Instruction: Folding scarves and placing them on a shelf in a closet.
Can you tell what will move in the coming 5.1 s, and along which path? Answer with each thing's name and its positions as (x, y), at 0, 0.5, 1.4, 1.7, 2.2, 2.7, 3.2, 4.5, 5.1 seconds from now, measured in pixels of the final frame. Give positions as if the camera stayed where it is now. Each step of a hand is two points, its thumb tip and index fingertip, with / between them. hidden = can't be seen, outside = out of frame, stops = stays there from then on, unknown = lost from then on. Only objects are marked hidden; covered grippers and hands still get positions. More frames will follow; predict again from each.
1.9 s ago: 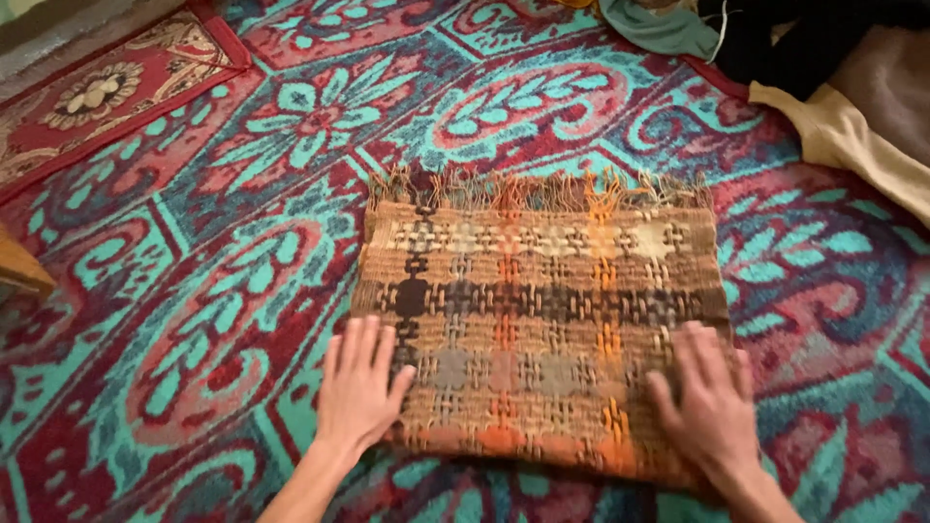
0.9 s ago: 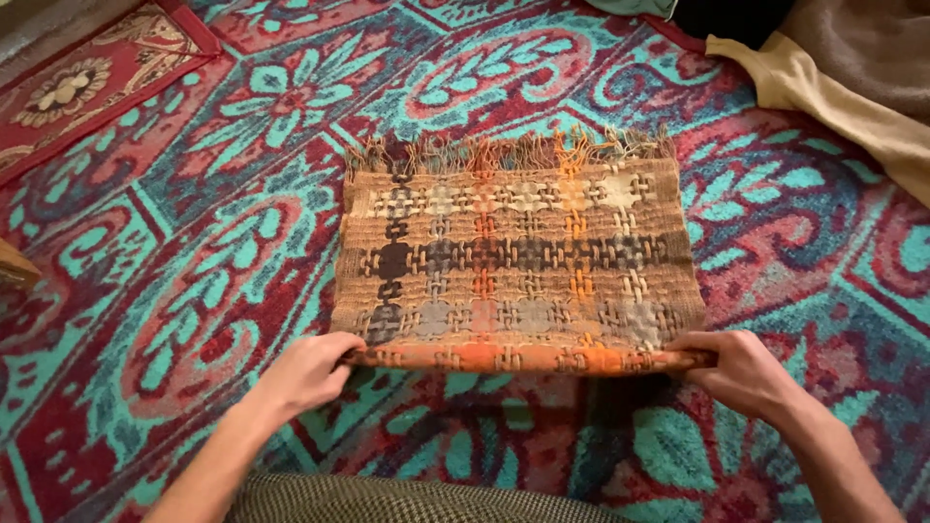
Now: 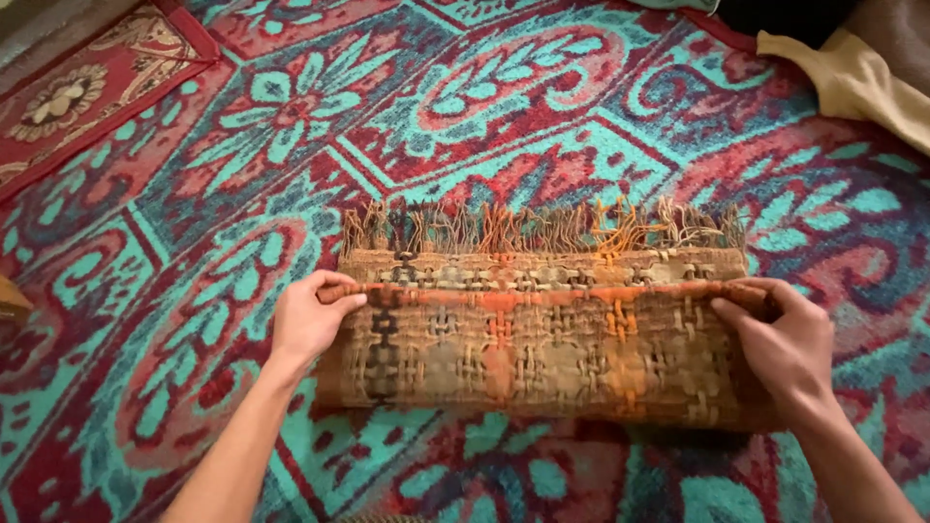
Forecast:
brown and orange plaid fringed scarf: (545, 327) (549, 291) stops
left hand: (364, 297)/(356, 288) (482, 270)/(470, 235) (518, 281)/(504, 243) (517, 284)/(503, 245) (514, 283)/(499, 242) (510, 281)/(494, 240) (318, 281)/(288, 260) (576, 266)/(565, 231) (537, 245)/(537, 209)
right hand: (719, 304)/(732, 288) (549, 294)/(561, 240) (559, 291)/(569, 246) (573, 290)/(581, 248) (629, 302)/(643, 258) (642, 298)/(656, 252) (583, 297)/(598, 254) (706, 235)/(725, 222) (679, 244)/(675, 202)

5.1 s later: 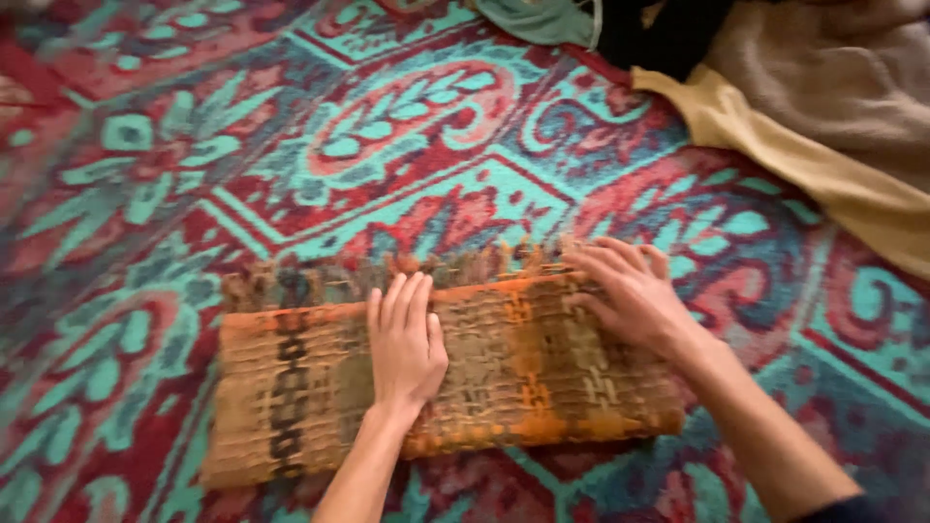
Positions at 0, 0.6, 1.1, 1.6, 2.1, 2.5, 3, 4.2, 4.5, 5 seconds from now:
brown and orange plaid fringed scarf: (450, 366) (455, 372) (449, 463) (449, 463) (449, 463) (449, 463) (469, 466) (449, 434) (450, 483) (457, 443)
left hand: (434, 317)/(430, 278) (325, 356)/(319, 343) (436, 397)/(424, 346) (445, 395)/(432, 346) (424, 397)/(416, 347) (287, 479)/(303, 495) outside outside outside (309, 401)/(303, 365)
right hand: (577, 300)/(568, 258) (587, 332)/(584, 309) (507, 388)/(518, 344) (511, 416)/(510, 361) (478, 372)/(487, 318) (525, 506)/(502, 427) outside (602, 501)/(564, 476) outside/(369, 479) (457, 386)/(436, 343)

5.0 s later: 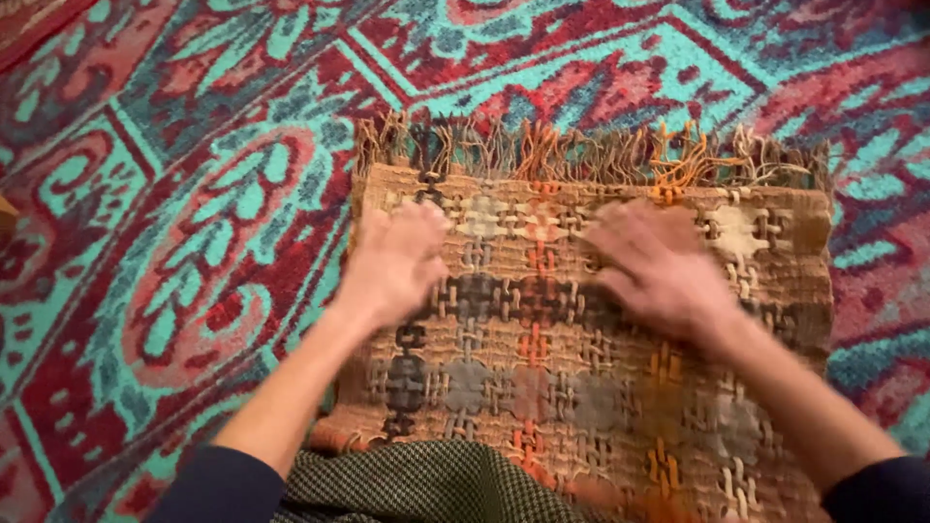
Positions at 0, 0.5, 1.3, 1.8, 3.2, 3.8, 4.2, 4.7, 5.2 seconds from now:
brown and orange plaid fringed scarf: (584, 334) (584, 334) (581, 360) (590, 318) (620, 256) (620, 256) (620, 256) (615, 270) (626, 266)
left hand: (450, 261)/(445, 227) (404, 219)/(424, 190) (399, 469)/(391, 458) (372, 333)/(388, 320) (569, 246)/(560, 198) (569, 242)/(567, 190) (353, 221)/(318, 223) (388, 269)/(376, 264) (384, 243)/(376, 243)
right hand: (597, 277)/(585, 229) (667, 226)/(695, 176) outside (762, 402)/(737, 394) (716, 240)/(720, 194) (642, 256)/(654, 204) (609, 262)/(624, 206) (605, 260)/(621, 204) (602, 256)/(617, 203)

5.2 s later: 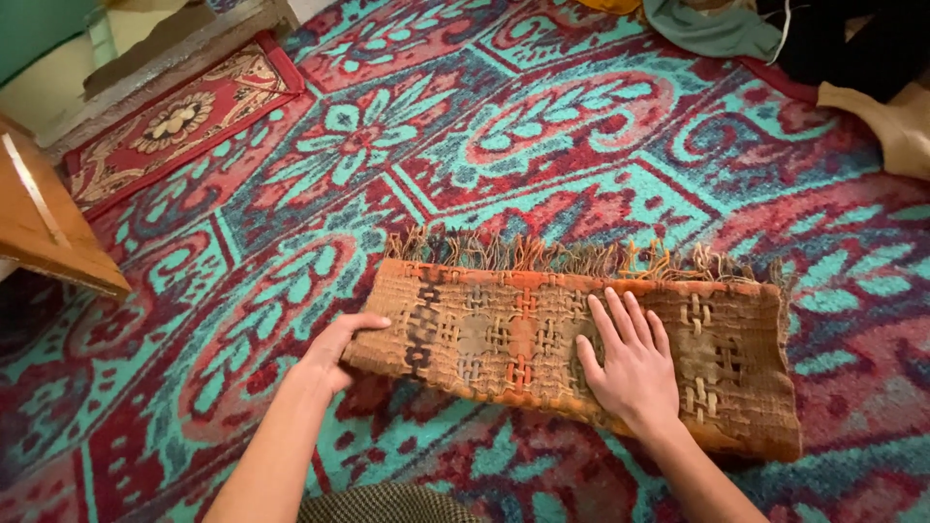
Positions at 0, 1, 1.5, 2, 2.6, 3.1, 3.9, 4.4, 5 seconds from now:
brown and orange plaid fringed scarf: (570, 346) (634, 338) (688, 325) (687, 353) (679, 349) (687, 356) (732, 306) (611, 343) (606, 347)
left hand: (389, 319)/(385, 320) (482, 292)/(491, 288) (551, 298)/(559, 266) (612, 374)/(620, 339) (671, 357)/(673, 307) (687, 364)/(682, 318) (605, 285)/(616, 288) (571, 354)/(530, 336) (478, 270)/(466, 259)
right hand: (578, 341)/(592, 296) (581, 316)/(605, 300) (743, 342)/(761, 315) (745, 380)/(778, 349) (680, 355)/(694, 307) (749, 403)/(821, 399) (528, 392)/(593, 307) (611, 390)/(620, 358) (602, 378)/(610, 331)

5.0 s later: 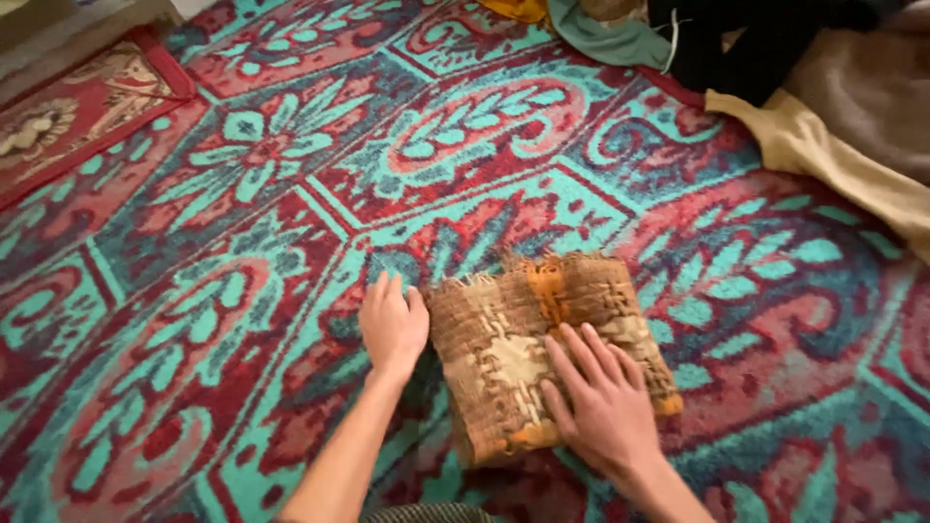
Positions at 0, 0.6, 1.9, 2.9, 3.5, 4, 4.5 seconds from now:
brown and orange plaid fringed scarf: (545, 353) (538, 349) hidden hidden outside outside outside
left hand: (410, 289)/(397, 279) (490, 322)/(481, 284) unknown
right hand: (545, 385)/(547, 337) (560, 339)/(560, 293) unknown

